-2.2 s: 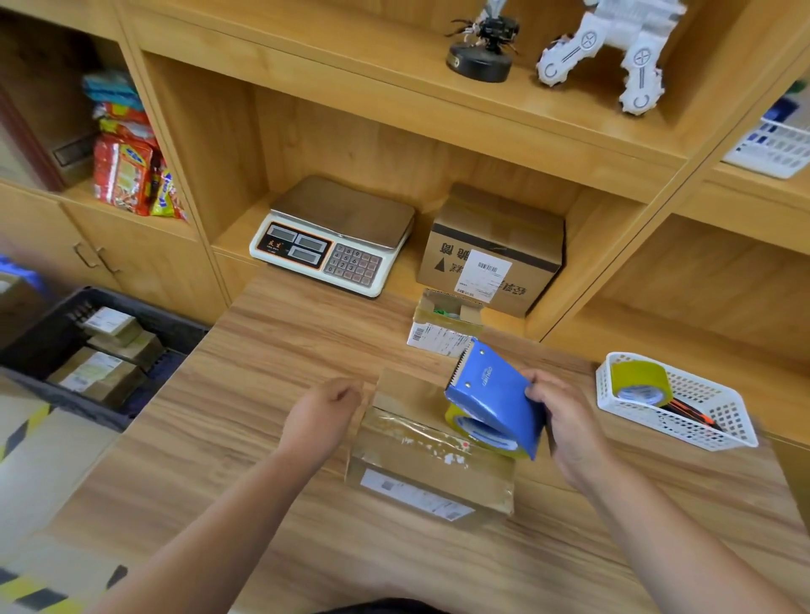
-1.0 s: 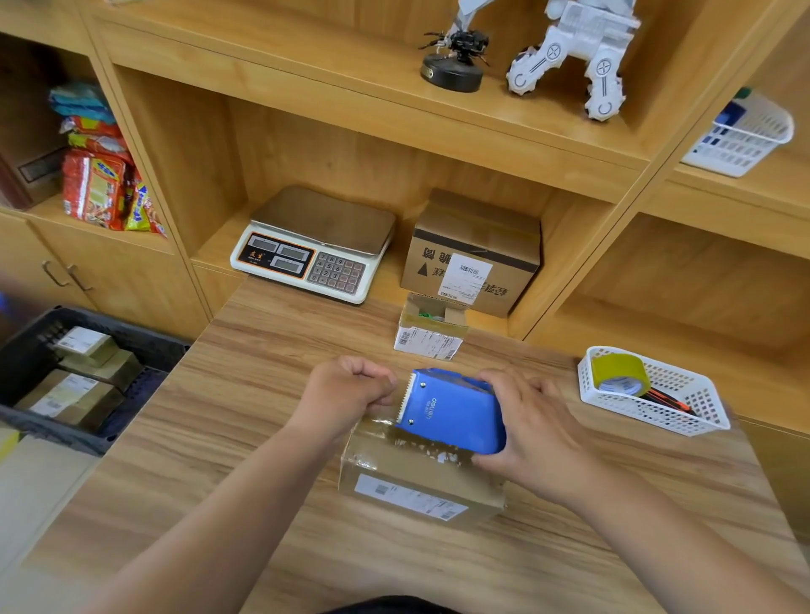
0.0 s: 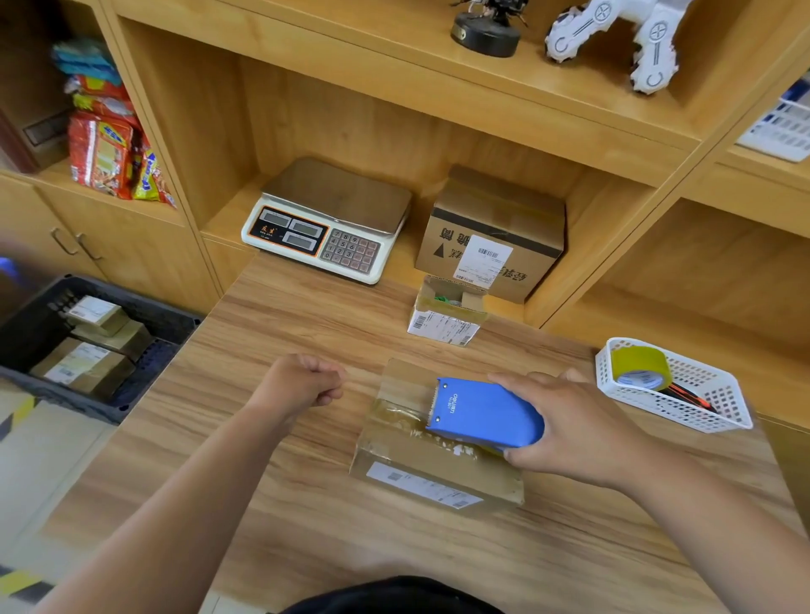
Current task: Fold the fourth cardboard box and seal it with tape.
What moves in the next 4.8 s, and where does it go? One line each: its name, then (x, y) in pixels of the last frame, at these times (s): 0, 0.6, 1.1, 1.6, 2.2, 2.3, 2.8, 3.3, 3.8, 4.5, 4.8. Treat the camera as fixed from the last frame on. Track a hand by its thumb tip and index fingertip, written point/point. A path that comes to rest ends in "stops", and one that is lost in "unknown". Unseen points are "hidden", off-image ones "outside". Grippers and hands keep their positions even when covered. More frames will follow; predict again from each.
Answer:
brown cardboard box with white labels and red print: (433, 448) (433, 448) (433, 448) (432, 451) (438, 453) (439, 455) (445, 441) (457, 446) (463, 446) (472, 450) (472, 449)
blue tape dispenser with tape roll: (485, 413) (468, 411) (466, 412) (464, 415) (470, 414) (474, 413) (573, 439) (622, 464) (599, 467) (627, 452) (652, 427)
left hand: (340, 377)/(344, 379) (339, 382)/(339, 388) (351, 405)/(356, 406) (369, 401)/(365, 416) (416, 366)/(418, 336) (416, 368)/(417, 339) (422, 372)/(417, 341) (430, 379)/(418, 339) (459, 398)/(425, 340) (488, 489)/(475, 368) (487, 491)/(475, 365)
right hand: (497, 446)/(477, 371) (480, 440)/(463, 357) (478, 438)/(462, 357) (474, 437)/(457, 358) (481, 434)/(463, 353) (485, 433)/(467, 353) (583, 467)/(557, 379) (633, 500)/(603, 412) (607, 495)/(588, 413) (636, 486)/(617, 402) (666, 469)/(630, 381)

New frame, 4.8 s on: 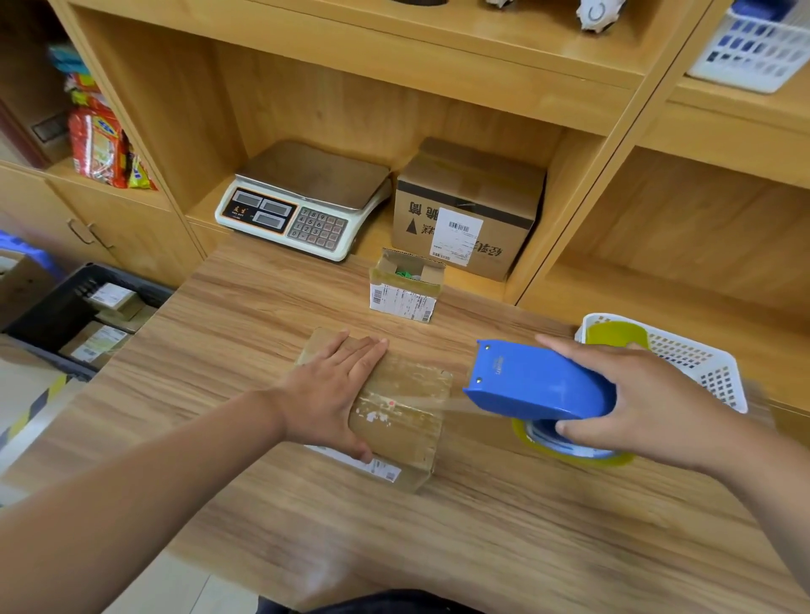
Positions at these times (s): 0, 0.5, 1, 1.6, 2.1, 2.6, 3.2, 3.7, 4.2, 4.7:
brown cardboard box with white labels and red print: (373, 413) (378, 414) (379, 412) (360, 393) (358, 398) (272, 414) (225, 401) (271, 412) (303, 408) (323, 411)
blue tape dispenser with tape roll: (540, 387) (527, 426) (516, 436) (497, 439) (525, 438) (387, 369) (270, 345) (296, 352) (469, 401) (527, 442)
left hand: (381, 455)/(384, 327) (381, 456)/(385, 330) (383, 452)/(392, 341) (431, 482)/(459, 368) (442, 474)/(469, 355) (312, 423)/(345, 324) (248, 387)/(293, 320) (279, 389)/(306, 324) (288, 396)/(317, 327) (290, 402)/(319, 329)
right hand: (551, 433)/(522, 337) (541, 467)/(516, 375) (526, 473)/(508, 388) (512, 476)/(491, 401) (532, 485)/(520, 403) (392, 410)/(384, 308) (269, 367)/(252, 295) (300, 383)/(280, 304) (481, 442)/(444, 370) (548, 496)/(512, 406)

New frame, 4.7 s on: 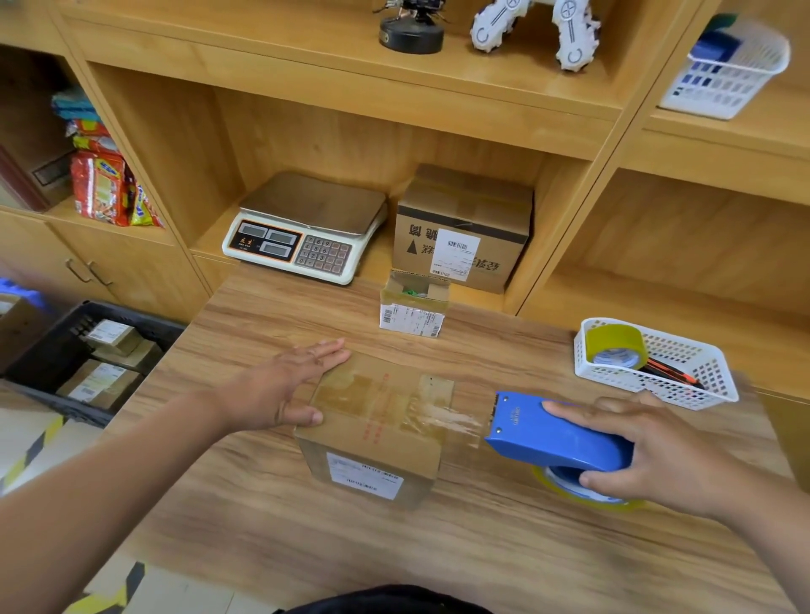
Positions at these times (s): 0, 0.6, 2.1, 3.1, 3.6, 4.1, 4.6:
brown cardboard box with white labels and red print: (377, 424) (393, 431) (318, 424) (321, 414) (328, 416) stops
blue tape dispenser with tape roll: (558, 438) (517, 450) (335, 377) (422, 405) (461, 433) (484, 451) (455, 454)
left hand: (328, 421)/(349, 351) (387, 443)/(396, 344) (291, 406)/(311, 330) (275, 401)/(292, 333) (273, 404)/(292, 335) (274, 404)/(294, 336) (282, 405)/(304, 330)
right hand: (582, 485)/(542, 406) (525, 474)/(505, 417) (340, 398)/(323, 334) (429, 433)/(402, 370) (485, 475)/(452, 404) (510, 490)/(473, 426) (471, 489)/(443, 425)

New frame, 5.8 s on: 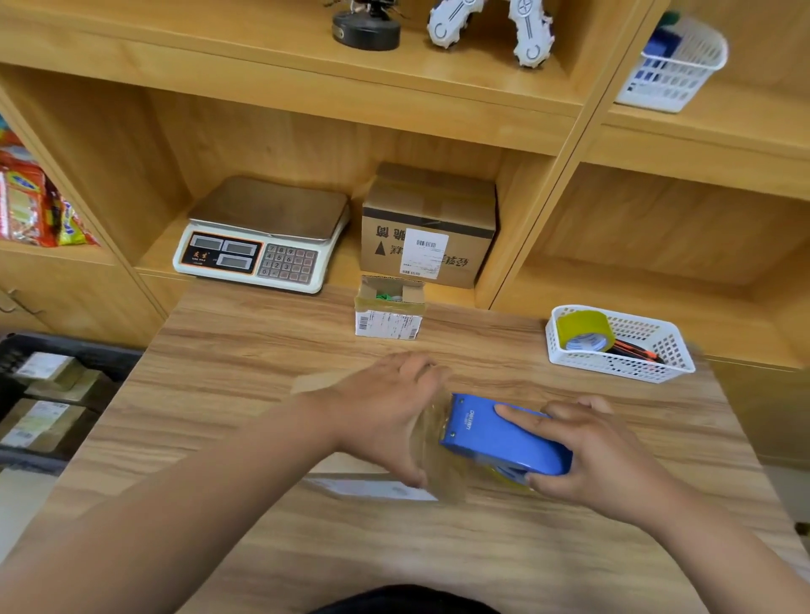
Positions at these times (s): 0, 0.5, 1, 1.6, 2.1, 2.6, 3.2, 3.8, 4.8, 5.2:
brown cardboard box with white labels and red print: (373, 443) (378, 447) (371, 448) (382, 432) (387, 434) (388, 430) (380, 430) stops
blue tape dispenser with tape roll: (506, 438) (448, 402) (414, 395) (547, 414) (571, 429) (553, 435) (535, 438) (499, 438) (536, 429) (546, 440)
left hand: (428, 475)/(456, 360) (354, 470)/(368, 344) (339, 449)/(349, 362) (343, 447)/(355, 366) (347, 451)/(358, 367) (502, 403)/(495, 367) (489, 399)/(475, 410) (492, 402)/(478, 406) (470, 407)/(482, 419) (464, 398)/(482, 412)
right hand: (519, 481)/(490, 399) (447, 429)/(416, 373) (409, 417)/(370, 354) (586, 451)/(534, 382) (620, 471)/(587, 395) (581, 464)/(560, 414) (590, 499)/(552, 426) (532, 460)/(507, 400) (529, 440)/(518, 429) (487, 420)/(493, 441)

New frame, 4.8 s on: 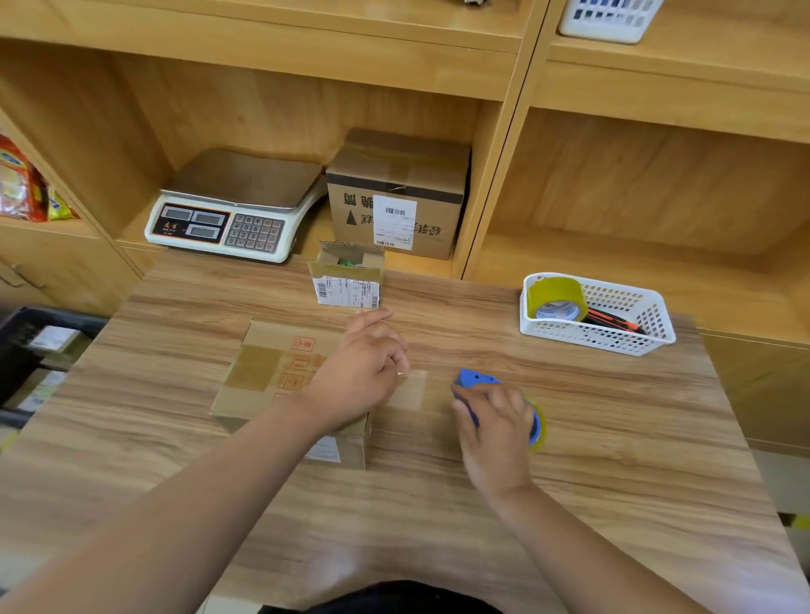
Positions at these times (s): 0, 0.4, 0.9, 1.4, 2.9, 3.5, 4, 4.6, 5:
brown cardboard box with white labels and red print: (296, 387) (293, 389) (293, 387) (285, 385) (273, 374) (293, 376) (290, 373) (292, 372) (276, 373)
blue tape dispenser with tape roll: (491, 398) (502, 412) stops
left hand: (392, 365)/(402, 377) (385, 355)/(401, 370) (334, 357)/(336, 312) (325, 354)/(337, 307) (268, 420)/(271, 297) (305, 342)/(300, 290) (296, 298)/(290, 306) (277, 287)/(294, 282) (265, 289)/(282, 268)
right hand: (455, 401)/(451, 391) (410, 379)/(413, 400) (391, 388)/(392, 408) (389, 404)/(406, 383) (261, 415)/(319, 295) (297, 315)/(320, 305) (280, 346)/(309, 295) (291, 295)/(295, 297) (249, 355)/(271, 302)

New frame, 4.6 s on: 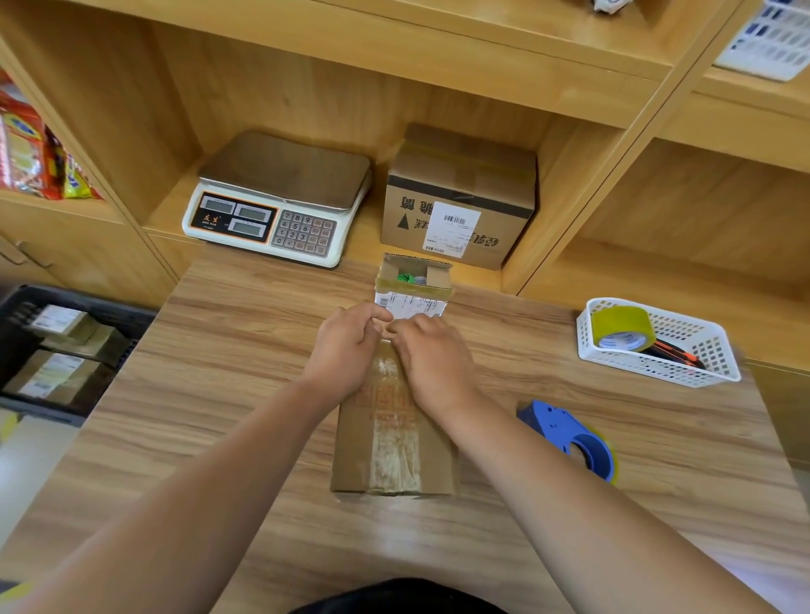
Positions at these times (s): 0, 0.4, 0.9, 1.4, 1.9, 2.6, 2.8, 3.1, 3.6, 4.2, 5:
brown cardboard box with white labels and red print: (394, 418) (385, 424) (387, 426) (385, 429) (387, 434) (385, 439) (385, 440) (379, 446) (391, 408) (425, 416) (429, 412)
left hand: (372, 321)/(393, 317) (360, 323)/(376, 298) (360, 317)/(371, 300) (390, 331)/(385, 320) (389, 330)/(394, 336) (375, 334)/(376, 329) (370, 374)/(350, 326) (346, 437)/(348, 375) (333, 451)/(324, 432) (396, 399)/(343, 369) (399, 394)/(367, 382)
right hand: (394, 334)/(391, 332) (374, 414)/(379, 345) (366, 404)/(377, 337) (382, 381)/(396, 353) (397, 421)/(398, 364) (392, 491)/(366, 456) (393, 491)/(376, 461) (390, 491)/(399, 447) (421, 398)/(434, 370) (506, 407)/(503, 447) (428, 398)/(515, 367)

